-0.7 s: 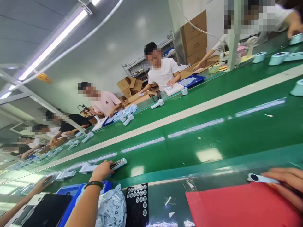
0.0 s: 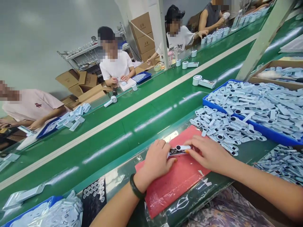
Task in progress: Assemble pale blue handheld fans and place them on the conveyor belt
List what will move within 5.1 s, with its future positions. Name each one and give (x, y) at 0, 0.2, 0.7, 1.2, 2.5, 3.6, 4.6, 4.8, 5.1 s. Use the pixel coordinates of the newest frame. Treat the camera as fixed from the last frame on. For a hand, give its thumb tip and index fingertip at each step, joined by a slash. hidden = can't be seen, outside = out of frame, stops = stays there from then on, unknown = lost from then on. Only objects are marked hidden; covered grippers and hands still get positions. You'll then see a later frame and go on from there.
pale blue handheld fan: (174, 152) (171, 153) (174, 153) (181, 158) (156, 117) (167, 111) stops
pale blue handheld fan: (25, 195) (25, 195) (25, 195) (25, 195) (25, 195) (91, 148) (166, 154) (166, 155) (171, 162)
pale blue handle cover with black oval: (183, 148) (175, 149) (176, 151) (185, 156) (158, 119) (170, 113) stops
pale blue handle cover with black oval: hidden hidden hidden hidden hidden (178, 149) (171, 153) (170, 155) (176, 159)
left hand: (176, 159)/(171, 151) (177, 158)/(174, 148) (173, 152)/(176, 150) (178, 163)/(181, 159) (144, 122)/(152, 113) (93, 150)/(92, 145) (169, 156)/(170, 154) (169, 156)/(171, 155) (174, 169)/(173, 162)
right hand: (187, 147)/(184, 147) (179, 148)/(178, 149) (180, 148)/(177, 150) (183, 160)/(174, 153) unknown

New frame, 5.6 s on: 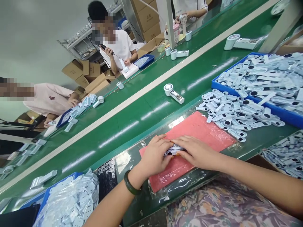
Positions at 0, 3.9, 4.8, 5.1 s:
pale blue handheld fan: (173, 150) (167, 144) stops
left hand: (173, 156)/(176, 146) outside (106, 226)/(104, 218) (108, 225)/(104, 222)

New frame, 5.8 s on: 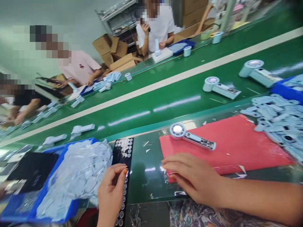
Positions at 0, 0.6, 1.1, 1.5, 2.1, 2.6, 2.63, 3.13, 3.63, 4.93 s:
pale blue handheld fan: (192, 137) (190, 138) (192, 137) (193, 136) (196, 135) (197, 133) (197, 133) (200, 132) (203, 131) (228, 62)
pale blue handle cover with black oval: (199, 139) (193, 138) (194, 137) (195, 136) (198, 135) (199, 133) (200, 133) (202, 132) (205, 131) (230, 66)
left hand: (126, 170)/(127, 169) (188, 128)/(192, 131) (187, 128)/(192, 131) (188, 128)/(192, 131) (189, 129)/(193, 132) (189, 128)/(192, 130) (189, 128)/(192, 130) (189, 128)/(193, 131) (188, 134)/(193, 130) unknown
right hand: (174, 173)/(161, 167) (208, 144)/(199, 132) (208, 143)/(199, 132) (208, 144)/(199, 132) (208, 143)/(199, 132) (209, 143)/(200, 132) (209, 143)/(199, 132) (209, 143)/(200, 133) (209, 143)/(200, 133) (225, 86)/(222, 80)

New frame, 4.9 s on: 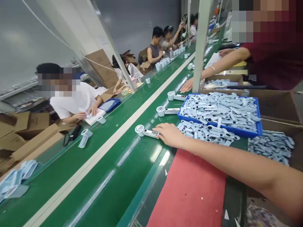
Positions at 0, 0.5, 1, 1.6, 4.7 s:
pale blue handheld fan: (148, 132) (159, 136) stops
pale blue handheld fan: hidden outside outside outside (150, 151)
pale blue handle cover with black oval: (151, 133) (163, 136) stops
pale blue handle cover with black oval: hidden hidden (206, 190) outside (154, 151)
right hand: (160, 135)/(155, 131) (184, 141)/(179, 142) (194, 173)/(186, 169) (191, 202)/(188, 207) (202, 169)/(199, 167)

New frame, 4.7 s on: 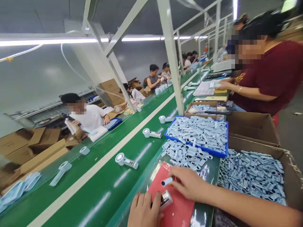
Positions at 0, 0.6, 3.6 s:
pale blue handheld fan: (162, 201) (160, 215) (124, 168)
pale blue handle cover with black oval: (168, 181) (158, 210) hidden
left hand: (156, 210)/(160, 196) (158, 218)/(157, 210) outside
right hand: (174, 183)/(171, 182) (162, 209)/(163, 210) (138, 225)/outside

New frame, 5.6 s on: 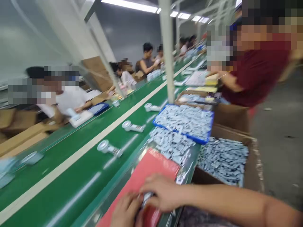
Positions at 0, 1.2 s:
pale blue handheld fan: (144, 201) (96, 169)
right hand: (147, 206)/(139, 196) (158, 162)/(153, 159)

